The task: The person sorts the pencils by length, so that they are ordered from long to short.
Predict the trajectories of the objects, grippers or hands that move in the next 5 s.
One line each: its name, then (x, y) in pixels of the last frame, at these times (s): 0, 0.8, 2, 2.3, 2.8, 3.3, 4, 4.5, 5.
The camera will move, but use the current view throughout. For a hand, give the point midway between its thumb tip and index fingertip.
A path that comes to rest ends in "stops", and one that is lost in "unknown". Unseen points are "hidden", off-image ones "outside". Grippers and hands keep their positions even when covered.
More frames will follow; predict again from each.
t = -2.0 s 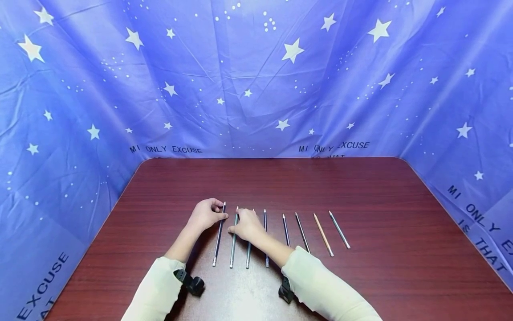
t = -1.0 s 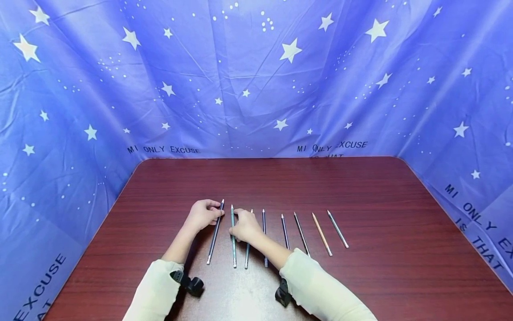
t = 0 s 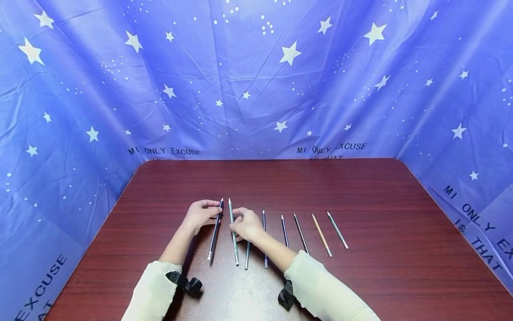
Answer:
dark blue pencil: (216, 229) (217, 228) (224, 219) (227, 213) (230, 202) (231, 190) (229, 193) (229, 197) (230, 199)
teal pencil: (233, 232) (236, 229) (249, 220) (251, 220) (254, 218) (255, 219) stops
left hand: (223, 208) (224, 205) (229, 195) (232, 190) (235, 179) (234, 168) (234, 174) (233, 180) (234, 182)
right hand: (233, 220) (236, 216) (249, 209) (252, 208) (255, 206) (256, 207) stops

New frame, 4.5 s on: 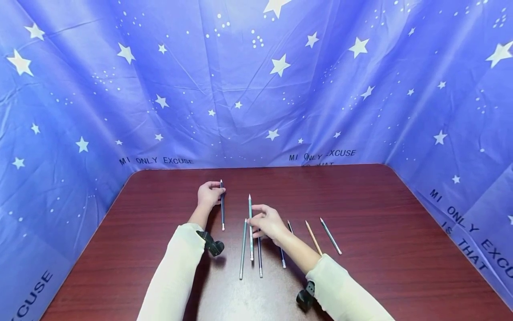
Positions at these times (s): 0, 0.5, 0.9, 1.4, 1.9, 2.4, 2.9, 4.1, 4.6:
teal pencil: (251, 227) (251, 227) (253, 226) (254, 224) (255, 216) (255, 210) (249, 206) (238, 205) (236, 204)
right hand: (252, 216) (253, 216) (254, 215) (255, 213) (257, 206) (257, 199) (250, 196) (240, 194) (237, 194)

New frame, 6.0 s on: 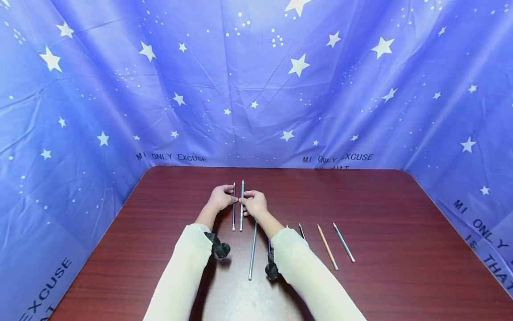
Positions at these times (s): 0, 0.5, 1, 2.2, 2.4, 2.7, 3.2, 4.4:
left hand: (238, 193) (238, 193) (238, 193) (238, 194) (239, 194) (238, 193) (239, 191) (258, 214)
right hand: (243, 198) (242, 198) (241, 198) (246, 195) (249, 195) (253, 196) (260, 197) (271, 219)

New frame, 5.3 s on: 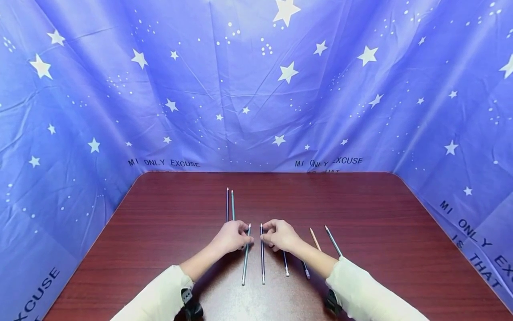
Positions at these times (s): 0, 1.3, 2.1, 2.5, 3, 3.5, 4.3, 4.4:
teal pencil: (246, 254) (244, 254) (243, 251) (243, 249) (244, 247) (247, 240) stops
dark blue pencil: (262, 254) (262, 254) (265, 253) (267, 250) (267, 247) (265, 240) stops
left hand: (254, 237) (252, 238) (250, 237) (249, 234) (250, 232) (251, 224) stops

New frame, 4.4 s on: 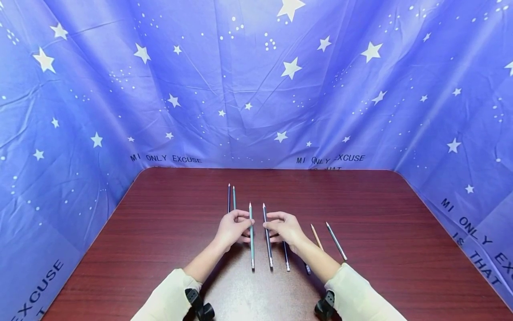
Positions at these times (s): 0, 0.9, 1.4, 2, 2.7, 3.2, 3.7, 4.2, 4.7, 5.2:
teal pencil: (252, 236) (247, 220) (245, 211) (241, 204) (242, 203) (242, 205) stops
dark blue pencil: (268, 235) (268, 234) (269, 236) (269, 236) (269, 237) (269, 238) (270, 238) (271, 236) (272, 232) (274, 226)
left hand: (255, 220) (251, 206) (247, 197) (245, 190) (245, 192) (245, 194) (248, 195) stops
right hand: (268, 221) (270, 221) (270, 221) (270, 222) (270, 223) (270, 224) (270, 225) (271, 223) (273, 220) (275, 213)

